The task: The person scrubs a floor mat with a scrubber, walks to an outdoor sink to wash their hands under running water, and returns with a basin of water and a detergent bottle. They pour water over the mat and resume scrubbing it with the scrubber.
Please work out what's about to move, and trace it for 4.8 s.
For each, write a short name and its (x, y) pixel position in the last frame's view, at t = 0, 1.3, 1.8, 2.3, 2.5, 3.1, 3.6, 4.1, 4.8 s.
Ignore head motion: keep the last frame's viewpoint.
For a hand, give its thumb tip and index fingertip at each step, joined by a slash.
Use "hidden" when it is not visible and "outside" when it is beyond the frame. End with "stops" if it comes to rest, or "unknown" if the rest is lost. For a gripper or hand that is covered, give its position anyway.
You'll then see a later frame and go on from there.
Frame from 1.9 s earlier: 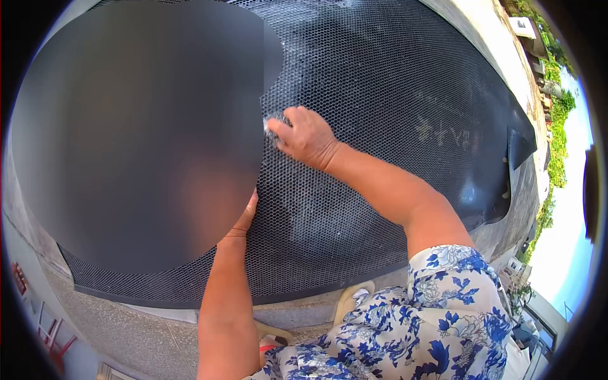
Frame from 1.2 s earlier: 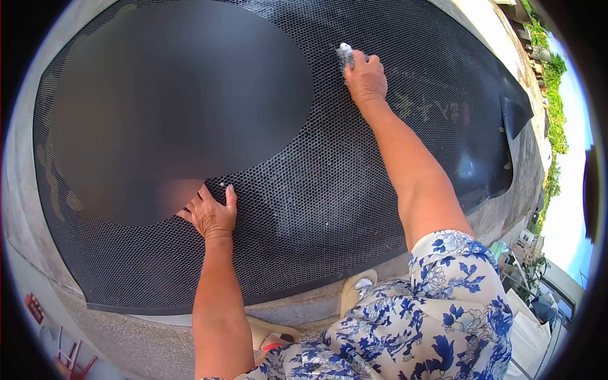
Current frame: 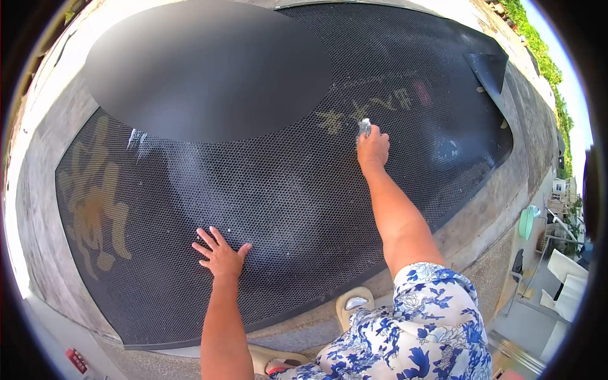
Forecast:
gray steel wool scrubber: (365, 128) (387, 206) (419, 187) (415, 178) (364, 187) (320, 181) (353, 141) (358, 109) hidden
left hand: (248, 247)/(210, 230) (263, 277)/(232, 244) stops
right hand: (360, 138)/(371, 130) (391, 212)/(401, 205) (422, 195)/(430, 194) (421, 186)/(429, 183) (375, 199)/(384, 190) (330, 194)/(340, 183) (354, 153)/(363, 146) (357, 115)/(366, 115) (295, 109)/(305, 102)

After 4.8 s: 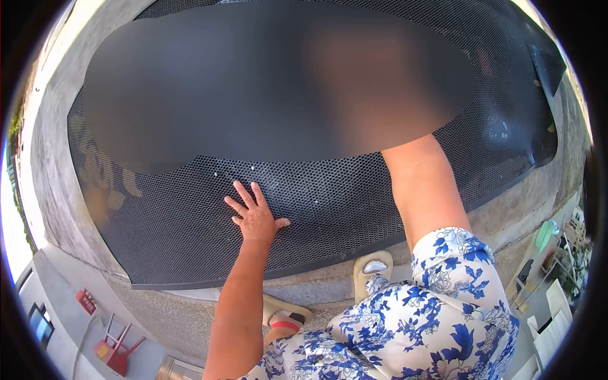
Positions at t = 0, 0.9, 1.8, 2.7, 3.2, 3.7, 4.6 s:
gray steel wool scrubber: hidden (279, 199) hidden hidden (273, 183) (318, 245) (318, 245)
left hand: (287, 223)/(252, 185) (281, 226)/(253, 195) (266, 271)/(224, 261) (266, 270)/(225, 259) (267, 271)/(224, 260) (263, 265)/(221, 258) (270, 253)/(225, 244)
right hand: (347, 40)/(360, 35) (286, 208)/(275, 200) (335, 126)/(339, 114) (238, 226)/(227, 225) (250, 174)/(235, 190) (391, 166)/(408, 148) (360, 160)/(380, 129)

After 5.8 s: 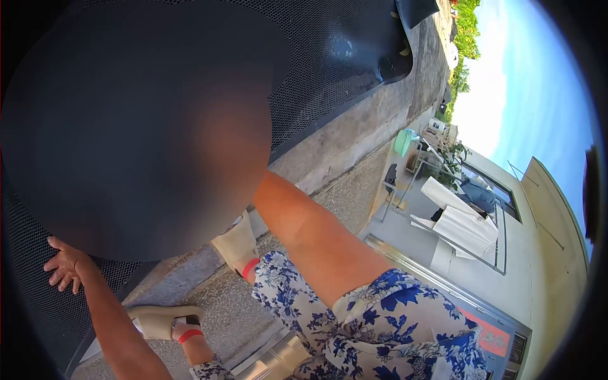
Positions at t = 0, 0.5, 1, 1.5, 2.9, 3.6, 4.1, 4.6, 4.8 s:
left hand: (49, 237)/(46, 271) outside unknown
right hand: (198, 137)/(227, 99) (316, 262)/(317, 245) (404, 301)/(397, 299) (401, 331)/(395, 332) (410, 289)/(407, 289) (398, 280)/(397, 280) (444, 210)/(439, 210) (429, 164)/(424, 163) (407, 149)/(401, 149)

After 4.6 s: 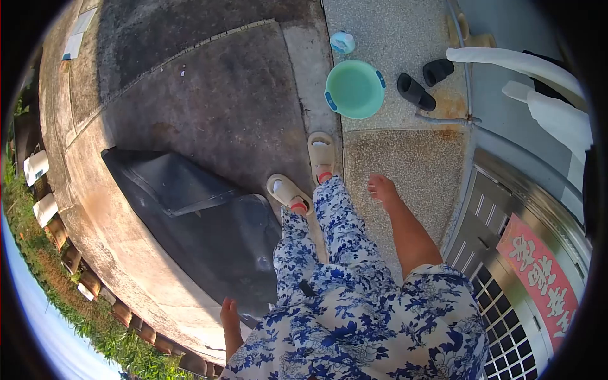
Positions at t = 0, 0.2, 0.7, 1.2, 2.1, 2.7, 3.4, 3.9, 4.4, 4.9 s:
mint green plastic basin: (354, 89) (354, 89) (350, 94) (310, 131) (236, 276) (218, 331) (237, 352) (280, 357) (328, 375) outside
left hand: (233, 302)/(228, 296) (255, 309)/(254, 303) (262, 283)/(256, 281) (262, 203)/(251, 200) (263, 287)/(254, 272) (248, 333)/(242, 320) (264, 345)/(259, 335) (291, 345)/(277, 350) (321, 362)/(316, 364) (330, 365)/(328, 367)
right hand: (371, 178)/(370, 175) (355, 129)/(354, 132) (353, 119)/(353, 119) (348, 153)/(347, 152) (234, 247)/(208, 238) (201, 296)/(200, 289) (231, 346)/(230, 331) (278, 355)/(271, 348) (322, 371)/(317, 367) (323, 376)/(320, 372)

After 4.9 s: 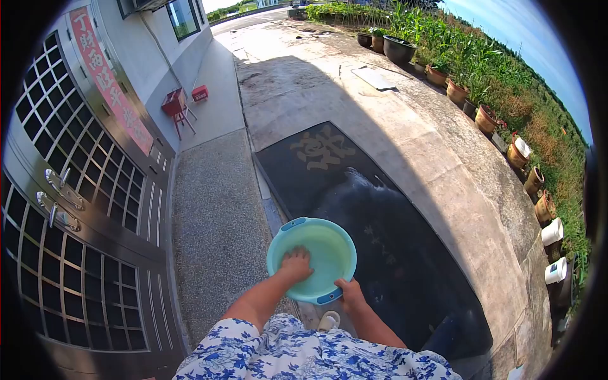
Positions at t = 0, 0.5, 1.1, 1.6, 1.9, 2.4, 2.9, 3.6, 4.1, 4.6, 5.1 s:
mint green plastic basin: (312, 260) (260, 220) (220, 170) (267, 162) (287, 158) (261, 140) (254, 141) (275, 156) (312, 189) (346, 265) (397, 344)
left hand: (314, 272)/(310, 250) (274, 229)/(272, 210) (218, 173)/(217, 174) (208, 145)/(207, 140) (196, 183)/(195, 182) (225, 137)/(226, 142) (235, 143)/(241, 147) (252, 156)/(262, 159) (285, 181)/(294, 184) (316, 256)/(324, 261) (375, 340)/(380, 338)
right hand: (335, 282)/(336, 275) (279, 236)/(284, 231) (232, 179)/(236, 180) (269, 168)/(275, 171) (287, 163)/(292, 168) (254, 148)/(256, 152) (245, 148)/(254, 157) (204, 327)/(202, 324) (177, 295)/(178, 295) (181, 347)/(182, 346) outside

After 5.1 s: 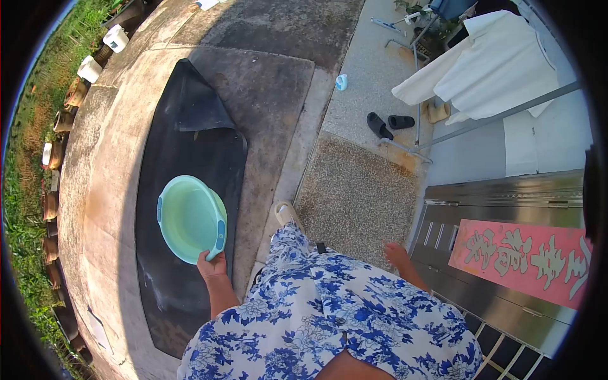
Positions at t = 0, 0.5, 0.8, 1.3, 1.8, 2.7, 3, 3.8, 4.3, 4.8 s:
mint green plastic basin: (192, 219) (220, 118) (243, 102) (256, 92) (271, 77) (301, 109) (305, 121) (302, 105) (323, 141) (357, 242)
light blue detergent bottle: (341, 82) (341, 82) (341, 82) (341, 82) (341, 82) (341, 82) (339, 82) (345, 60) (349, 51) (316, 93)
left hand: (204, 247)/(202, 236) (227, 145)/(224, 140) (254, 126)/(247, 125) (269, 107)/(263, 109) (291, 86)/(281, 91) (315, 109)/(309, 114) (316, 120)/(311, 126) (319, 114)/(310, 119) (356, 144)/(344, 152) (384, 225)/(374, 233)
right hand: (383, 248)/(384, 244) (396, 237)/(397, 231) (410, 156)/(409, 157) (396, 117)/(396, 117) (382, 93)/(380, 93) (344, 96)/(352, 91) (341, 92)/(347, 90) (354, 71)/(354, 68) (352, 59)/(343, 52) (316, 94)/(301, 88)

